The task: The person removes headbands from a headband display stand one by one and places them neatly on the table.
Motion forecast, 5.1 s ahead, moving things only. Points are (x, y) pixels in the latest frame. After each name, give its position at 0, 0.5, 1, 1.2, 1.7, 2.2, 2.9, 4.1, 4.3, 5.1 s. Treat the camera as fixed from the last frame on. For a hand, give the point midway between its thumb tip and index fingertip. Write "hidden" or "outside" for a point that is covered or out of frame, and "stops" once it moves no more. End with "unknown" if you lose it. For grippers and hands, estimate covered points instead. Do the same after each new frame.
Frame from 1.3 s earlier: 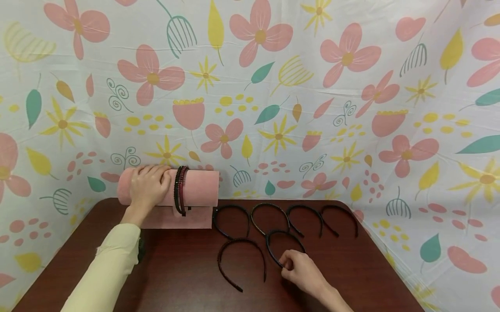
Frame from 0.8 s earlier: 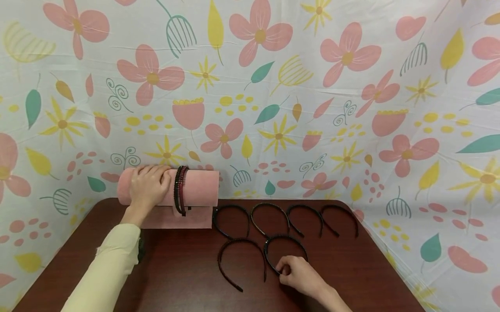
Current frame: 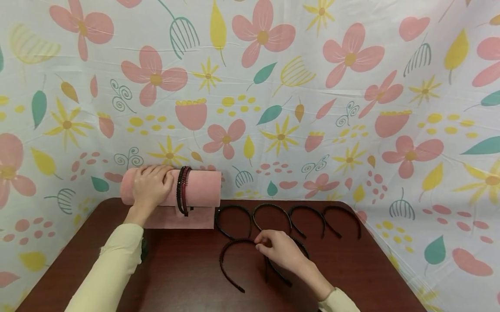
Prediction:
dark red toothed headband: (187, 189) (187, 189) (187, 189) (187, 189) (187, 189) (187, 189) (186, 190) (200, 190) (203, 189) (209, 191)
right hand: (264, 246) (249, 233) (229, 220) (222, 216) (209, 203) (196, 189) (189, 186) (203, 189) (206, 189) (212, 190)

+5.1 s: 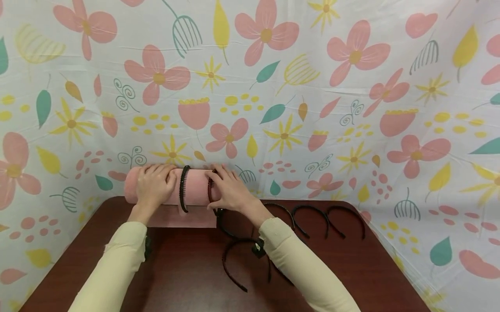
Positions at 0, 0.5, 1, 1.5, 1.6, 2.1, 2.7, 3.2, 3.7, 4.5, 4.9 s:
dark red toothed headband: (212, 190) (223, 192) (239, 201) (261, 214) (266, 216) (287, 228) (311, 242) (322, 246) (333, 247) stops
right hand: (215, 189) (225, 192) (240, 198) (265, 206) (270, 207) (291, 218) (319, 232) (335, 235) (348, 235) (348, 232) (353, 228)

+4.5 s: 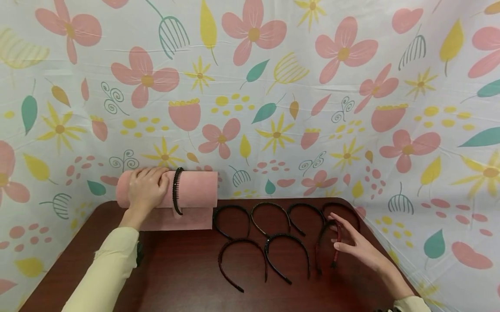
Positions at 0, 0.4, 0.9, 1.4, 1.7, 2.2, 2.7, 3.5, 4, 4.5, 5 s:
dark red toothed headband: (328, 245) (330, 244) (331, 251) (330, 257) stops
right hand: (342, 229) (347, 225) (348, 226) (347, 231) (346, 232) (338, 226) (320, 215) (272, 201) (241, 204) (212, 211) (192, 216)

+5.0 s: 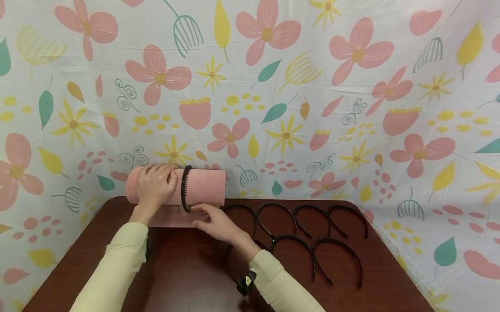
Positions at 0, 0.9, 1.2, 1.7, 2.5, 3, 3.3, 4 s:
black toothed headband: (185, 188) (187, 189) (190, 188) (196, 187) (217, 188) (242, 189) (261, 197) (309, 214)
right hand: (200, 214) (197, 211) (202, 210) (210, 208) (231, 209) (251, 211) (269, 216) (311, 233)

